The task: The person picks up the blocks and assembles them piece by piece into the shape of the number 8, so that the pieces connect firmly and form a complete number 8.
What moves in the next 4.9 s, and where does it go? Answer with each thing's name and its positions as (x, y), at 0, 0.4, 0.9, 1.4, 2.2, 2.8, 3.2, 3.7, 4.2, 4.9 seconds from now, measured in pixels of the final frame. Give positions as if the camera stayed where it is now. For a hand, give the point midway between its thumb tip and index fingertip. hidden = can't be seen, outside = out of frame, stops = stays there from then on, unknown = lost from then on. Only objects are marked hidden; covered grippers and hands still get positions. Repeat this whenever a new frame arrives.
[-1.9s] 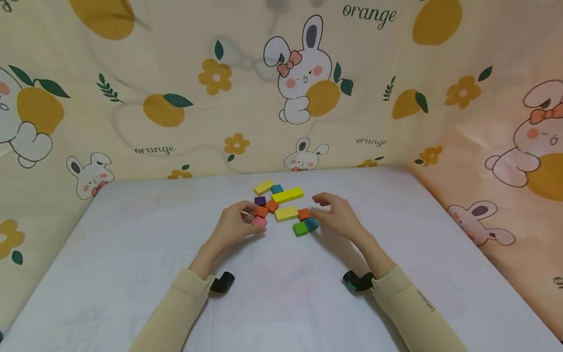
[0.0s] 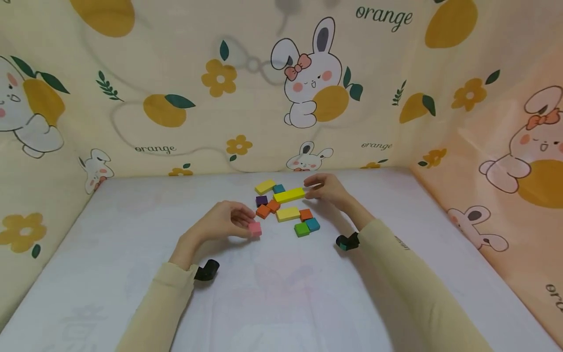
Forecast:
pink square block: (254, 229) (250, 237) stops
long bright yellow block: (289, 195) (289, 195) (289, 195) (291, 198) (290, 198) (302, 198) (296, 218) (278, 247) (274, 248) (273, 249)
left hand: (259, 227) (254, 235) stops
right hand: (310, 188) (305, 191) (306, 194) (307, 194) (307, 195) (320, 195) (315, 217) (298, 241) (293, 246) (292, 247)

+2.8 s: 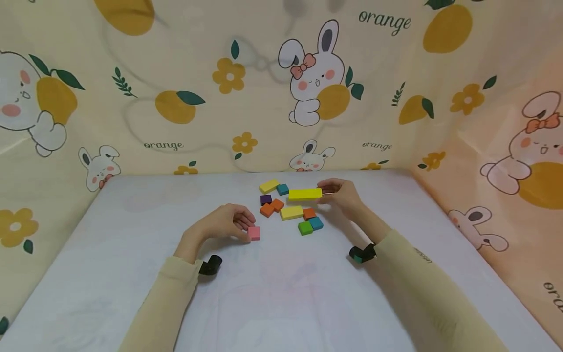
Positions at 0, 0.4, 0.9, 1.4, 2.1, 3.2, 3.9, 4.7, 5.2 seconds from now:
long bright yellow block: (305, 195) (300, 213) (283, 240) (279, 242) stops
left hand: (258, 230) (258, 230) (258, 229) (258, 229) (258, 229) (257, 224) (262, 204) (268, 205) (272, 209)
right hand: (323, 192) (318, 212) (302, 235) (297, 240) stops

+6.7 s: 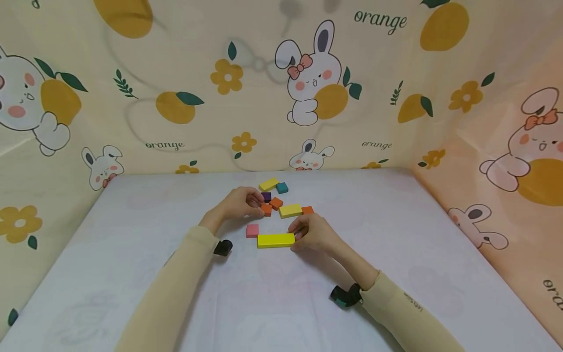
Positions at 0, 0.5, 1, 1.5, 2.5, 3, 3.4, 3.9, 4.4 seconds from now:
orange square block: (267, 209) (251, 218) (253, 252) stops
left hand: (269, 207) (252, 218) (255, 248) stops
right hand: (296, 240) (295, 239) (295, 239) (295, 239) (295, 239) (295, 240) (306, 225) (319, 217) (321, 220)

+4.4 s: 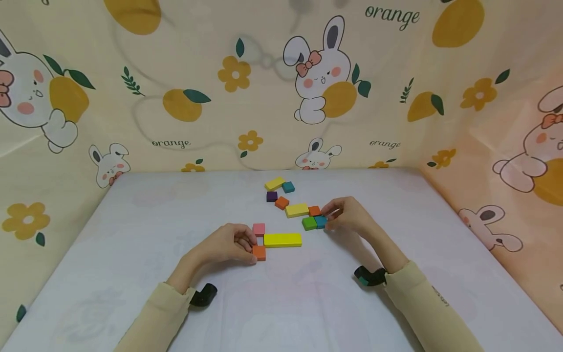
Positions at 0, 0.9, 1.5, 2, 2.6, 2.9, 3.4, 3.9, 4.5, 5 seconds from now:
teal square block: (320, 222) (321, 222) (316, 216) (294, 216) (300, 221) (302, 224) stops
green square block: (309, 223) (309, 223) (309, 223) (309, 223) (309, 223) (309, 223) (309, 223) (309, 223) (309, 223) (323, 225)
right hand: (329, 220) (329, 222) (323, 216) (302, 218) (308, 221) (309, 224) (310, 228) (311, 228) (314, 224) (328, 219)

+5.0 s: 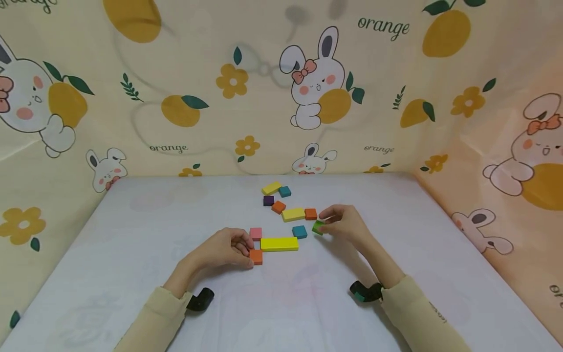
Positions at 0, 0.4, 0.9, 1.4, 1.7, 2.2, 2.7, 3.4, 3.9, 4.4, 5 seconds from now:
green square block: (318, 227) (319, 227) (321, 227) (321, 227) (321, 228) (323, 228) (322, 228) (322, 228) (319, 223) (313, 254) (304, 256)

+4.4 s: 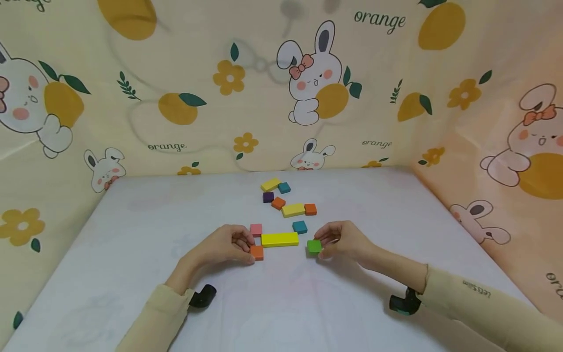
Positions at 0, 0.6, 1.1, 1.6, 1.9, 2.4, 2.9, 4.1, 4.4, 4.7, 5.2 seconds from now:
right hand: (322, 246) (313, 251) stops

